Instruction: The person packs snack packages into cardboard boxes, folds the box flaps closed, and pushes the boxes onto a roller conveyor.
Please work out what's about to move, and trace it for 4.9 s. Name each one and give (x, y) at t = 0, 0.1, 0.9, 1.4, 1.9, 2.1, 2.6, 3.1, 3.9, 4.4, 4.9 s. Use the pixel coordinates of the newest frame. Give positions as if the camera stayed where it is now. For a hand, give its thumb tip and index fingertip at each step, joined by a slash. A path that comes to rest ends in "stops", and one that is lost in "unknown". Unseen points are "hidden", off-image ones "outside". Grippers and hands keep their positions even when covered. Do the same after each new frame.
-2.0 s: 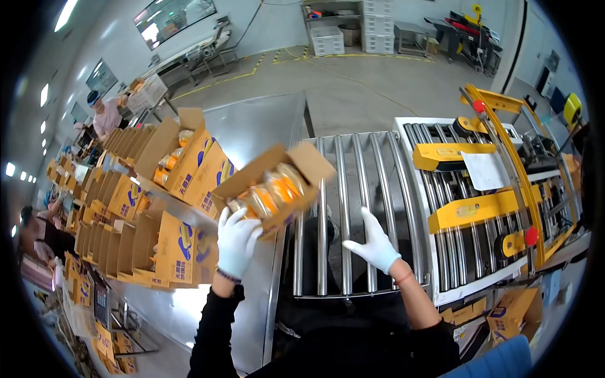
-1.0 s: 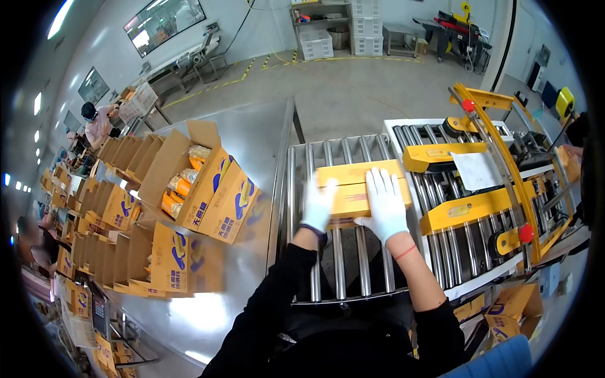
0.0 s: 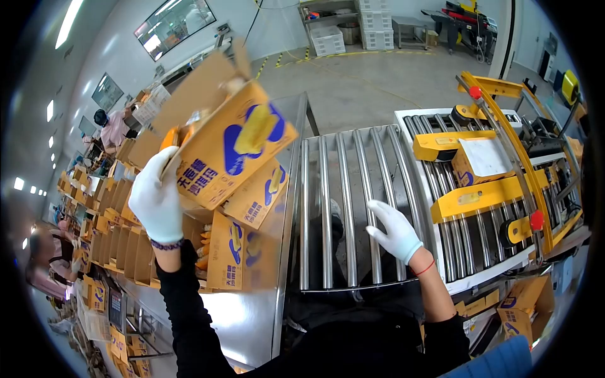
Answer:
yellow cardboard snack box: (219, 137) (251, 125) (347, 198) (369, 185) (447, 159) (455, 159) (455, 159) hidden hidden hidden hidden
yellow cardboard snack box: (255, 197) (255, 197) (255, 197) (255, 197) (246, 179) (254, 182) (321, 162) (352, 165) (417, 182) (417, 182) hidden
yellow cardboard snack box: (217, 250) (217, 250) (217, 250) (217, 250) (217, 250) (217, 250) (217, 250) (217, 250) (223, 251) (292, 220) (281, 220)
left hand: (171, 164)/(170, 148) (197, 170)/(202, 153) (329, 205)/(318, 184) (346, 175)/(343, 171) (240, 204)/(227, 190) (279, 186)/(274, 180) (311, 162)/(304, 170) (316, 153)/(318, 150) (242, 256)/(236, 248) (263, 212)/(263, 200) (284, 212)/(275, 205)
right hand: (369, 230)/(371, 203) (365, 228)/(378, 189) (369, 212)/(365, 183) (389, 219)/(386, 175) (421, 173)/(421, 150) (363, 211)/(350, 205) (344, 197)/(349, 197) (376, 206)/(378, 167) (382, 225)/(376, 210) (333, 257)/(325, 230) (325, 227)/(309, 199)

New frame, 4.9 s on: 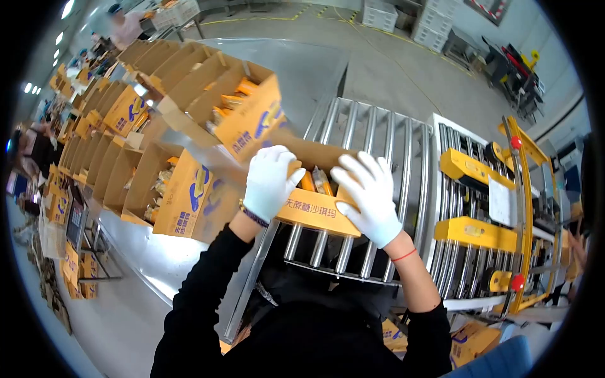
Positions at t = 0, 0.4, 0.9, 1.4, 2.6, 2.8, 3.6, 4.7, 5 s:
yellow cardboard snack box: (314, 189) (350, 184) (461, 188) (487, 209) hidden hidden hidden hidden hidden
yellow cardboard snack box: (241, 109) (241, 109) (241, 109) (322, 172) (434, 183) (451, 193) (493, 211) hidden hidden
yellow cardboard snack box: (173, 190) (173, 190) (173, 190) (173, 190) (173, 190) (173, 190) (300, 210) (458, 190) (501, 205)
yellow cardboard snack box: (203, 85) (203, 85) (203, 85) (203, 85) (203, 85) (203, 85) (203, 85) (203, 85) (246, 113)
left hand: (299, 171)/(292, 159) (329, 163)/(324, 154) (373, 173)/(368, 152) (287, 128)/(270, 105) (412, 175)/(404, 160) (362, 198)/(361, 174) (271, 220)/(262, 194) (414, 205)/(406, 190) (253, 136)/(240, 130)
right hand: (342, 206)/(341, 169) (380, 230)/(392, 184) (433, 190)/(457, 163) (360, 226)/(379, 183) (406, 195)/(426, 155) (432, 189)/(449, 163) (336, 252)/(328, 238) (420, 180)/(441, 156) (435, 192)/(435, 175)

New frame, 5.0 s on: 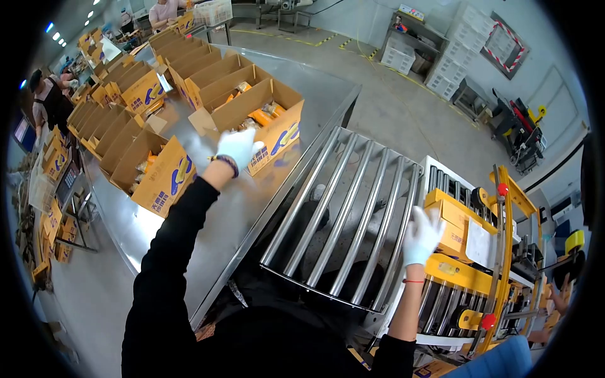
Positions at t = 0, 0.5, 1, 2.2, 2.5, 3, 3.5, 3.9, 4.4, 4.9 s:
yellow cardboard snack box: (260, 123) (346, 190) (340, 190) (465, 239) (465, 239) hidden hidden hidden hidden hidden
yellow cardboard snack box: (232, 92) (232, 92) (232, 92) (331, 187) (341, 187) (346, 192) (430, 221) (451, 234) (451, 234) hidden
yellow cardboard snack box: (154, 173) (154, 173) (154, 173) (154, 173) (154, 173) (154, 173) (154, 173) (202, 188) (308, 195) (305, 188)
left hand: (260, 146)/(249, 138) (314, 212)/(311, 178) (323, 161)/(307, 143) (280, 141)/(275, 127) (315, 203)/(310, 183) (316, 169)/(318, 164) (330, 218)/(334, 202) (233, 197)/(223, 194) (286, 178)/(282, 175) (297, 170)/(286, 142)
right hand: (415, 226)/(417, 210) (348, 241)/(356, 216) (353, 219)/(378, 186) (347, 258)/(375, 220) (344, 232)/(346, 214) (342, 246)/(360, 208) (407, 230)/(431, 203) (376, 228)/(372, 214) (320, 247)/(326, 203) (337, 200)/(344, 175)

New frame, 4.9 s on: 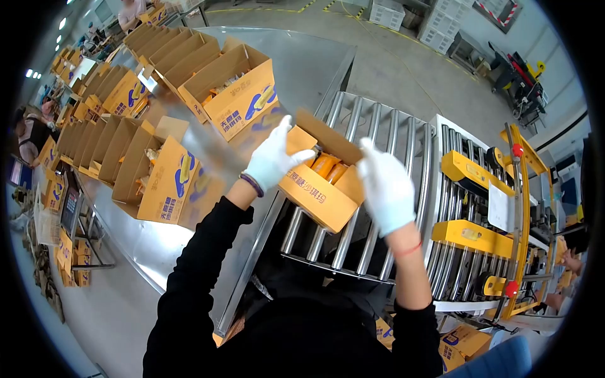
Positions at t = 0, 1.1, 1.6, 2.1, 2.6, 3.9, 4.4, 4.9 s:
yellow cardboard snack box: (323, 175) (499, 204) (499, 204) hidden hidden hidden hidden hidden
yellow cardboard snack box: (232, 92) (244, 90) (368, 156) (376, 167) (454, 192) hidden hidden hidden
yellow cardboard snack box: (156, 177) (156, 177) (156, 177) (156, 177) (170, 183) (330, 194) (448, 184) (478, 204)
yellow cardboard snack box: (195, 64) (195, 64) (195, 64) (195, 64) (195, 64) (195, 64) (195, 64) (260, 121)
left hand: (305, 148)/(287, 118) (260, 106)/(250, 105) (333, 146)/(330, 144) (362, 136)/(356, 126) (233, 172)/(219, 145) (278, 171)/(272, 160) (397, 200)/(395, 183) (290, 121)/(274, 124)
right hand: (357, 178)/(361, 149) (409, 201)/(407, 182) (377, 200)/(375, 189) (389, 211)/(413, 166) (437, 209)/(465, 179) (339, 240)/(352, 194) (412, 185)/(439, 157) (377, 201)/(377, 177)

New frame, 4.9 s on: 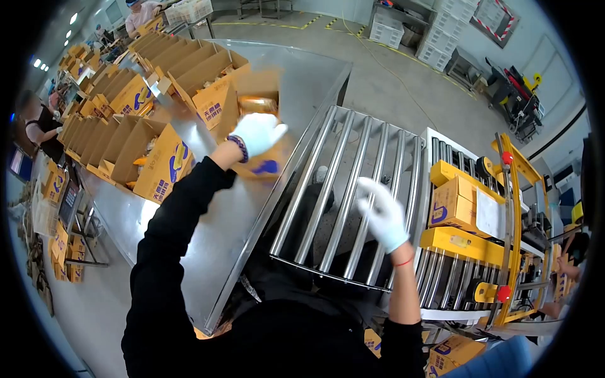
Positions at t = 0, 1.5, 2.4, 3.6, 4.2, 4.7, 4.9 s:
yellow cardboard snack box: (255, 128) (444, 199) (472, 213) hidden hidden hidden hidden
yellow cardboard snack box: (154, 161) (154, 161) (331, 183) (414, 176) (469, 193) stops
yellow cardboard snack box: (214, 87) (214, 87) (214, 87) (229, 84) (296, 149) (331, 157) (330, 158)
left hand: (283, 130)/(269, 132) (306, 193)/(304, 160) (310, 174)/(299, 171) (234, 96)/(224, 80) (304, 118)/(311, 122) (320, 146)/(313, 131) (306, 135)/(292, 124)
right hand: (362, 204)/(361, 182) (428, 197)/(436, 174) (340, 230)/(339, 203) (407, 196)/(417, 165) (355, 239)/(366, 199) (342, 187)/(352, 159) (348, 183)/(371, 142)

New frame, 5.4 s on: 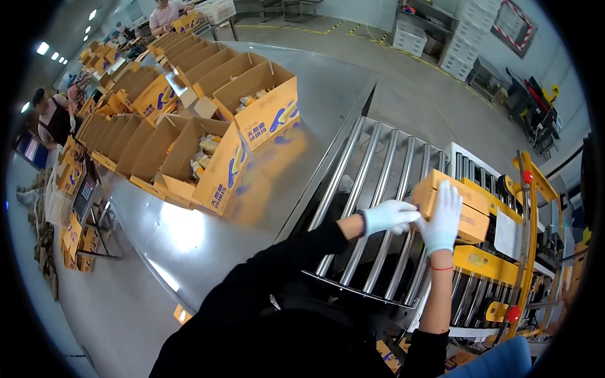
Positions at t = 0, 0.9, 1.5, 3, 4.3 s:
yellow cardboard snack box: (452, 208) (490, 231) hidden hidden hidden
yellow cardboard snack box: (205, 163) (335, 195) (337, 198) (497, 235) hidden
yellow cardboard snack box: (259, 102) (259, 102) (259, 102) (370, 189) (456, 205)
yellow cardboard snack box: (230, 76) (230, 76) (230, 76) (230, 76) (279, 126)
left hand: (414, 212)/(415, 206) (300, 199)/(301, 194) (312, 167)/(313, 163) (356, 173)/(348, 161) (293, 139)/(282, 142)
right hand: (418, 213)/(444, 182) (342, 242)/(344, 217) (342, 248)/(358, 208) (385, 210)/(390, 192) (450, 222)/(460, 199)

